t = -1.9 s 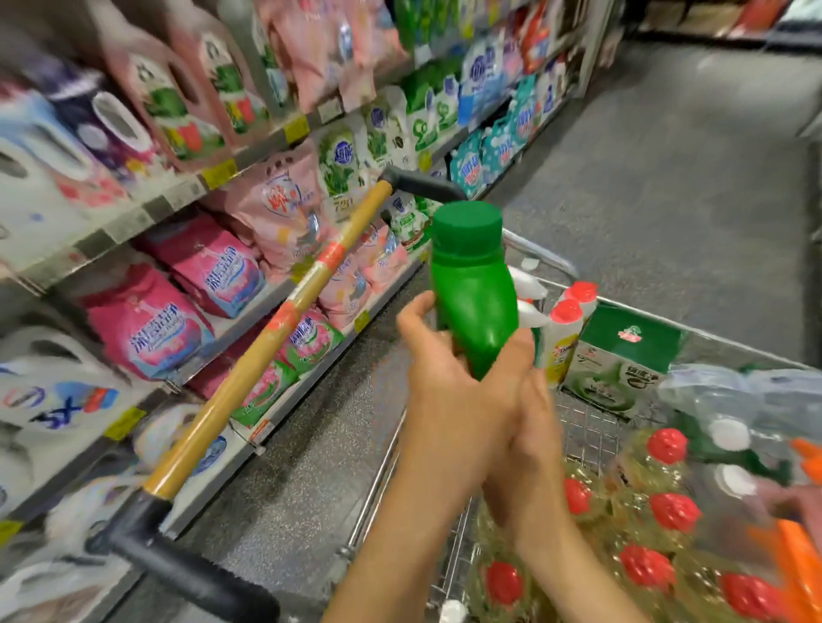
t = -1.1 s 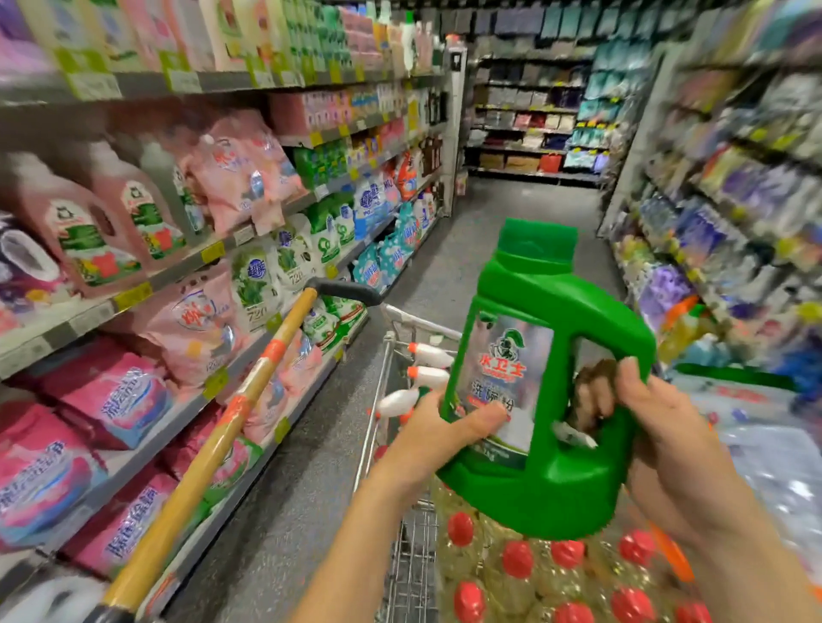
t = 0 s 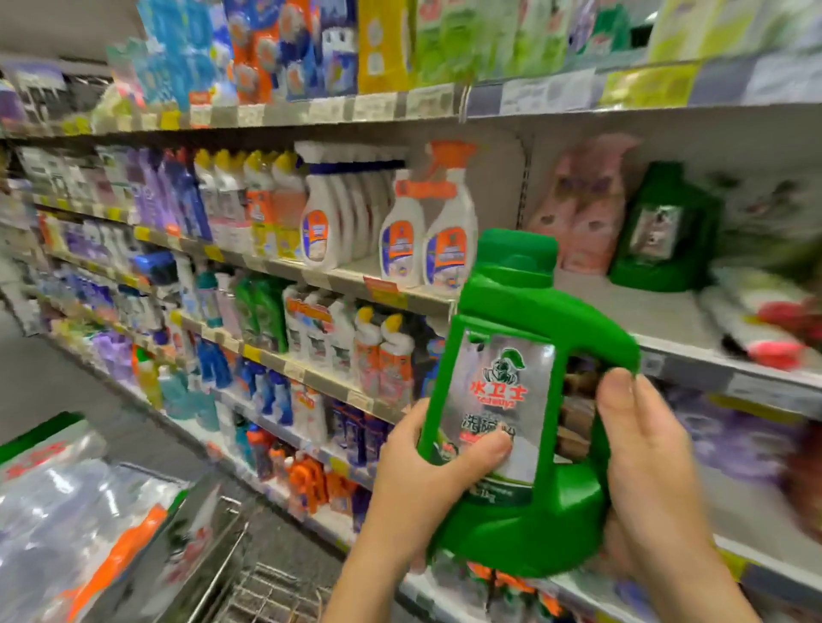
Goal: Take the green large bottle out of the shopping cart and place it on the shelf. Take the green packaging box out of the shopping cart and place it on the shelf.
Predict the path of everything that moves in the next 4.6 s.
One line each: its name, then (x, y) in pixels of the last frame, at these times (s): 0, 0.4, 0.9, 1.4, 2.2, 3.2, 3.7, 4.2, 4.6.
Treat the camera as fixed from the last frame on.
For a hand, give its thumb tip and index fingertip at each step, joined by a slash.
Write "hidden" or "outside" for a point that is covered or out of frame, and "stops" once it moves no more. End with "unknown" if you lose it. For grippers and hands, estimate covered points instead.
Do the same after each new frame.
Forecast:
large green bottle with handle: (524, 411) (645, 315) (643, 237) (664, 243) stops
left hand: (506, 448)/(491, 411) (628, 323)/(609, 314) (639, 248)/(621, 235) (664, 278)/(651, 241) (664, 265)/(647, 247) (576, 314)/(583, 309) (352, 409)/(350, 396) outside unknown
right hand: (611, 374)/(568, 359) (714, 281)/(672, 287) (697, 202)/(679, 213) (655, 237)/(682, 191) (660, 236)/(688, 186) (624, 302)/(624, 301) (396, 406)/(392, 395) outside unknown

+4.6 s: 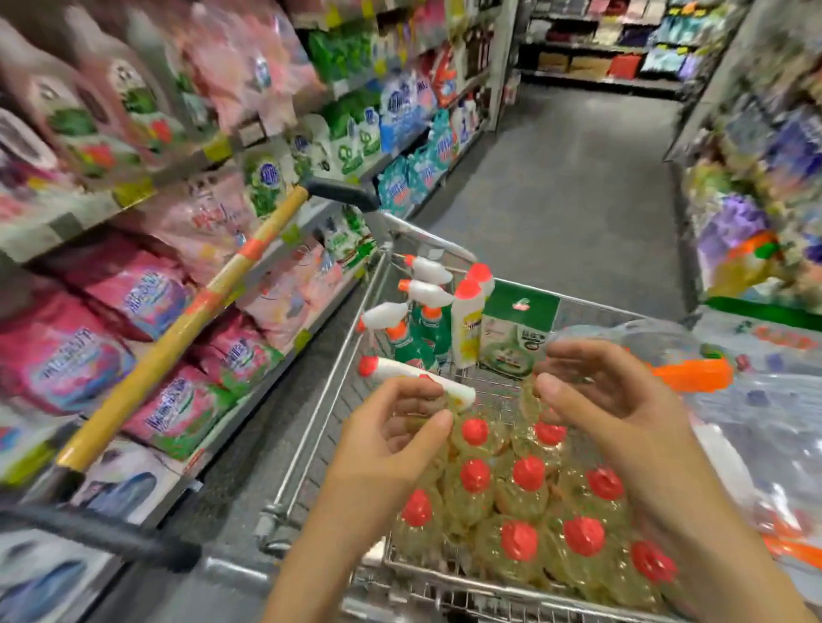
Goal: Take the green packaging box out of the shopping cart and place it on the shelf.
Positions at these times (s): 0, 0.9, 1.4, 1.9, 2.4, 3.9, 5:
green and white packaging box: (516, 331) (508, 325) (506, 297) (535, 270) outside hidden hidden
left hand: (449, 420)/(447, 401) (458, 325)/(456, 315) (464, 329)/(449, 290) (510, 322)/(475, 228) outside unknown
right hand: (543, 396)/(540, 355) (506, 343)/(523, 289) (509, 319)/(521, 253) (546, 274)/(581, 112) unknown

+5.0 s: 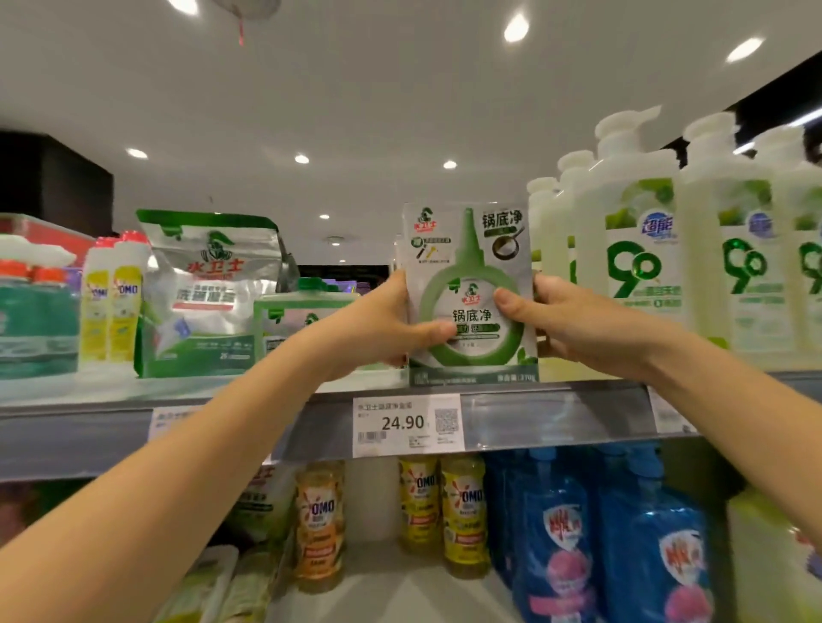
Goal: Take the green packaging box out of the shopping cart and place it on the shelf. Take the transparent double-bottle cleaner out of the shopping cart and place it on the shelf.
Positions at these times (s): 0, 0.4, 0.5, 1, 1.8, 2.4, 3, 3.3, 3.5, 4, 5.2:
green and white packaging box: (470, 295) (470, 296) (471, 296) (487, 318) hidden hidden hidden hidden hidden hidden hidden
left hand: (455, 320)/(445, 294) (453, 334)/(428, 295) (455, 337)/(431, 297) (427, 410)/(408, 385) unknown
right hand: (489, 290)/(475, 286) (485, 308)/(475, 297) (485, 306)/(477, 300) (483, 373)/(478, 324) unknown

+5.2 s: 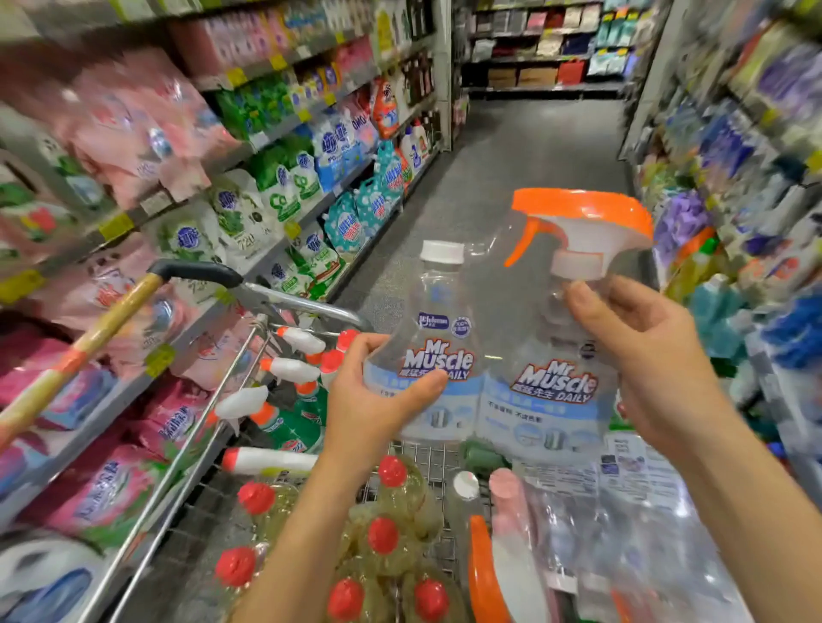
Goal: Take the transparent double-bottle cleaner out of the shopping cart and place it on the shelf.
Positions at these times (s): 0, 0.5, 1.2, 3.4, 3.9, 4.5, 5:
transparent double-bottle cleaner with orange trigger: (501, 353) outside hidden hidden hidden hidden hidden
left hand: (444, 381)/(409, 353) (553, 512)/(504, 497) unknown
right hand: (579, 295)/(557, 286) outside unknown

